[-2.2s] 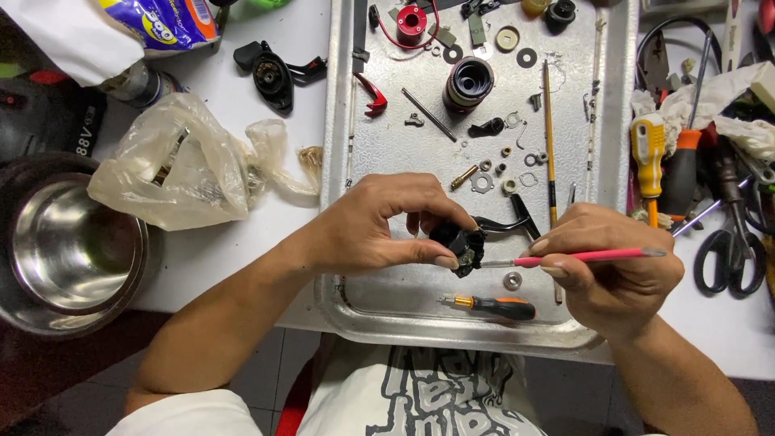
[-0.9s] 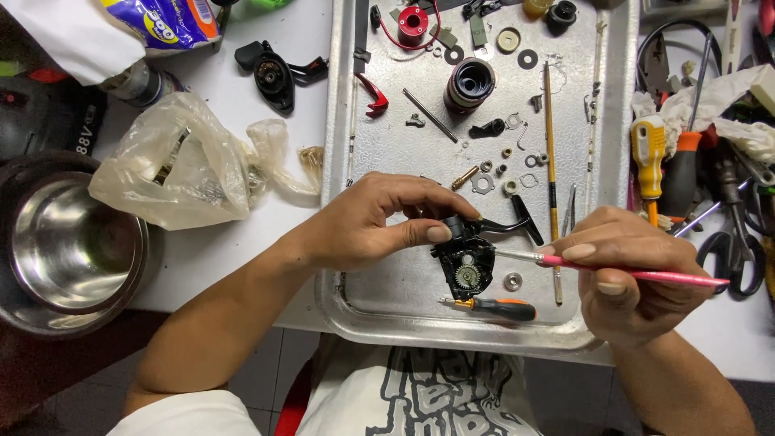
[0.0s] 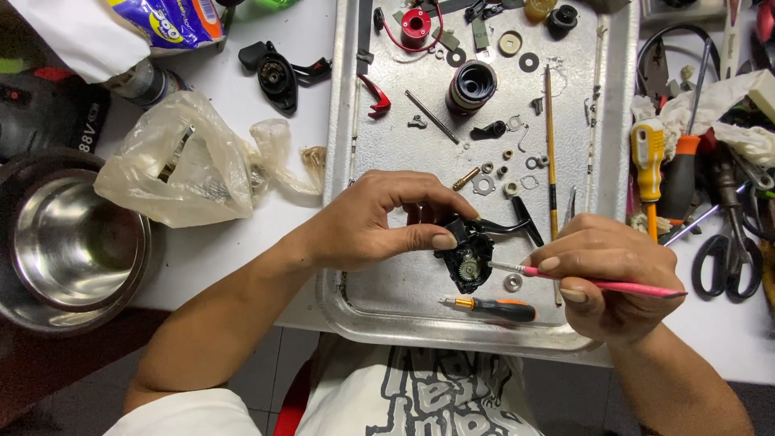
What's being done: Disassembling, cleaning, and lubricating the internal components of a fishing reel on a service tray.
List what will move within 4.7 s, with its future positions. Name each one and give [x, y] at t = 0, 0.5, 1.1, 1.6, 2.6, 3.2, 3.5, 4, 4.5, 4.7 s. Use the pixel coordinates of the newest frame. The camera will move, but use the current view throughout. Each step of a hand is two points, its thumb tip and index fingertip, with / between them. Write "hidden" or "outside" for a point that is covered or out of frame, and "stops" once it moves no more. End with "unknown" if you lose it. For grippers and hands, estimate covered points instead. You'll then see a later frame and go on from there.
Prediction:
pink-handled brush: [581, 280] [571, 278] [573, 279] [564, 271] [582, 247] [592, 257] [578, 265] [574, 266] stops
right hand: [569, 279]/[551, 264] [557, 282]/[539, 266] [556, 283]/[540, 265] [539, 270]/[538, 258] [570, 243]/[567, 242] [582, 249]/[570, 246] [555, 257]/[555, 255] [559, 260]/[549, 253] [556, 259]/[542, 251] [557, 269]/[540, 255]

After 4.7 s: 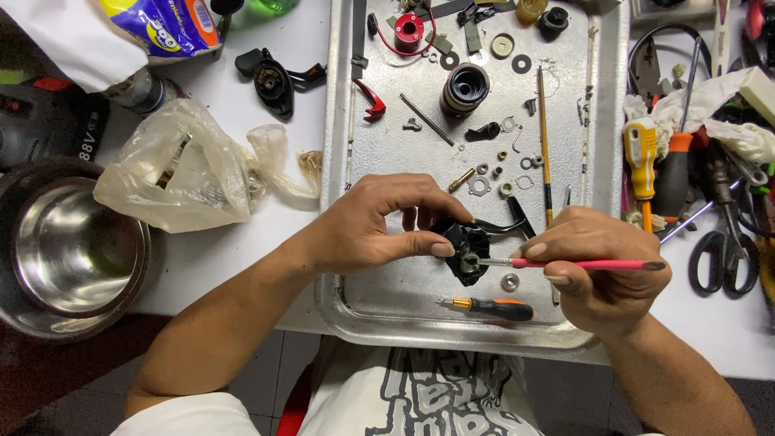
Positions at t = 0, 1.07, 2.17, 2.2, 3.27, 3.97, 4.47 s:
pink-handled brush: [564, 263] [585, 223] [659, 130] [656, 126] [652, 115] [609, 119] [636, 89]
black reel body housing: [466, 252] [464, 248] [462, 240] [462, 239] [452, 205] [412, 159] [388, 115]
left hand: [452, 251]/[469, 220] [450, 238]/[467, 211] [447, 229]/[463, 202] [446, 227]/[462, 199] [440, 194]/[447, 164] [388, 147]/[395, 121] [352, 109]/[358, 79]
right hand: [550, 268]/[533, 254] [596, 222]/[570, 220] [699, 159]/[658, 124] [689, 157]/[653, 121] [641, 124]/[658, 108] [605, 129]/[614, 111] [631, 113]/[640, 97]

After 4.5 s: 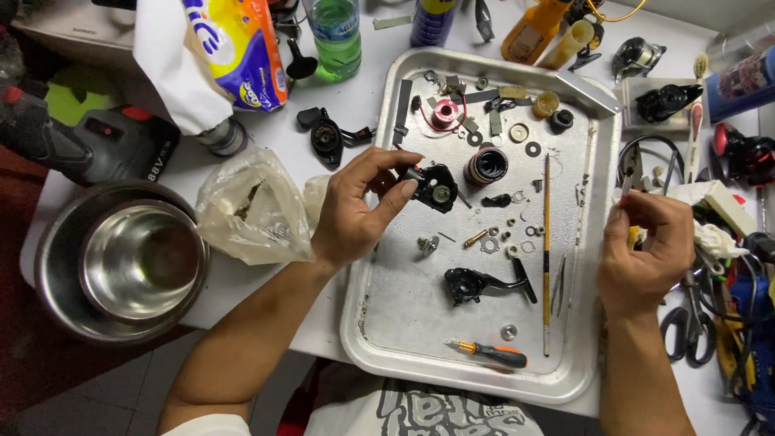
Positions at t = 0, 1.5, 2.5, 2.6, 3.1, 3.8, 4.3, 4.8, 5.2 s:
pink-handled brush: [626, 194] [590, 240] [448, 221] [445, 213] [611, 221] [577, 246] [548, 270] [514, 291] [508, 289]
black reel body housing: [434, 188] [410, 291] stops
round metal drive gear: [427, 245] [427, 245] [427, 245] [427, 245] [427, 245] [432, 246] [456, 267] [482, 306] [479, 308]
left hand: [413, 186]/[418, 162] [400, 287]/[412, 268] [399, 271]/[404, 255] [400, 269]/[403, 250] [439, 255]/[423, 221] [438, 258]/[444, 217] [455, 278]/[477, 251] [477, 306]/[491, 308] [482, 312]/[499, 307]
right hand: [621, 211]/[629, 201] [577, 228]/[579, 222] [432, 237]/[438, 226] [435, 230]/[437, 223] [586, 215]/[595, 190] [552, 241]/[552, 223] [520, 278]/[513, 252] [484, 322]/[472, 290] [484, 320]/[471, 298]

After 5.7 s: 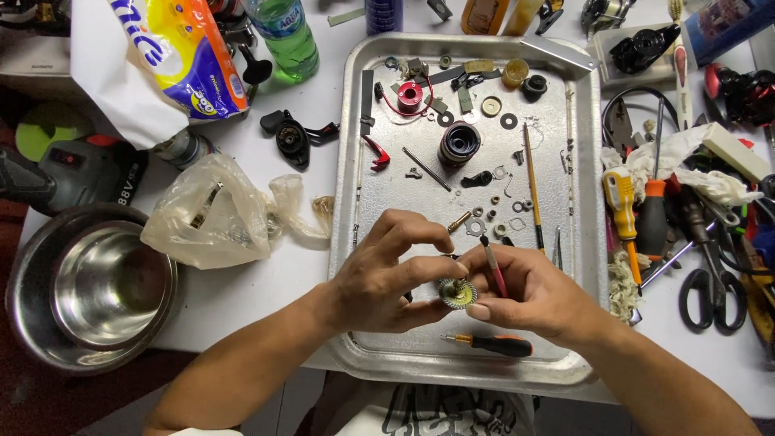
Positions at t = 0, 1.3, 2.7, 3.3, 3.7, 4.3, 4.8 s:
pink-handled brush: [495, 269] [592, 257] [533, 264] [555, 266] [565, 285] [560, 273] [556, 251]
left hand: [461, 294]/[464, 272] [451, 275]/[457, 275] [466, 286]/[480, 295] [459, 284]/[466, 279] [452, 285]/[456, 270] [453, 278]/[458, 272] [450, 281]/[460, 280]
right hand: [471, 309]/[455, 279] [620, 366]/[585, 247] [540, 254]/[513, 269] [566, 263]/[531, 263] [573, 291]/[534, 288] [570, 274]/[536, 273] [565, 244]/[536, 250]

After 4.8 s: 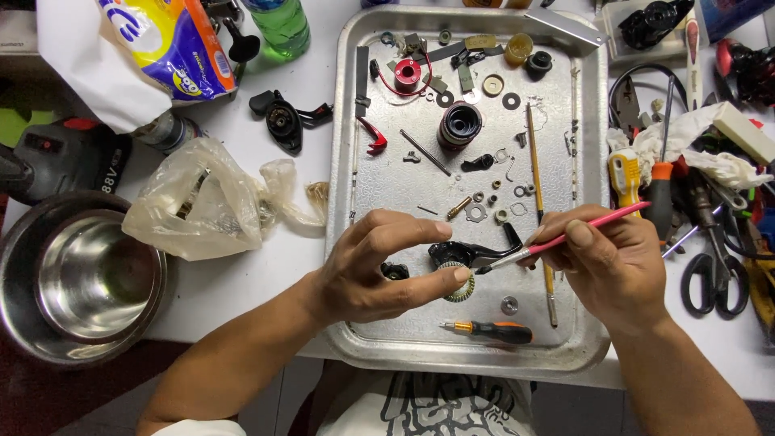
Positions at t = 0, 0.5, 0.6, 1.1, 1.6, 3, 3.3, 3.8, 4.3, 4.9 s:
pink-handled brush: [561, 237] [539, 233] [542, 231] [548, 222] [555, 222] [517, 325] [511, 324] [524, 320] [534, 312] [591, 245]
round metal drive gear: [455, 282] [457, 286] [457, 286] [458, 285] [452, 270] [454, 257] [454, 256] [454, 257] [456, 260] [465, 292]
left hand: [451, 271]/[462, 270] [453, 273]/[465, 279] [455, 274]/[465, 279] [453, 273]/[465, 275] [449, 267]/[453, 256] [451, 238]/[457, 253] [453, 239]/[457, 252] [450, 240]/[457, 256] [463, 249]/[463, 259] [469, 279]/[480, 295]
right hand: [571, 230]/[540, 236] [554, 223]/[522, 234] [555, 218]/[524, 234] [566, 208]/[536, 228] [566, 214]/[535, 217] [497, 323]/[489, 295] [492, 316]/[483, 291] [505, 311]/[496, 289] [513, 303]/[506, 283] [591, 242]/[571, 240]

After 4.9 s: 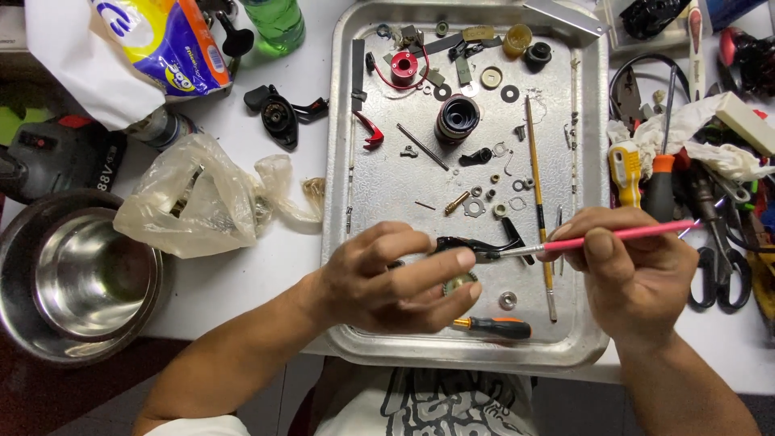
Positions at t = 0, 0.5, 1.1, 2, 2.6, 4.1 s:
pink-handled brush: [589, 240] [545, 248] [567, 260] [579, 272] [573, 266] [557, 241]
round metal drive gear: [460, 288] [464, 307] [459, 309] [456, 304] [457, 307] [460, 292]
left hand: [464, 275]/[475, 292] [438, 317]/[458, 317] [427, 314]/[452, 319] [425, 311]/[444, 315] [427, 319]/[454, 320] [470, 280]/[473, 288]
right hand: [589, 237]/[569, 235] [553, 240]/[521, 251] [573, 257]/[548, 255] [587, 270]/[553, 271] [583, 261]/[550, 265] [566, 236]/[546, 238]

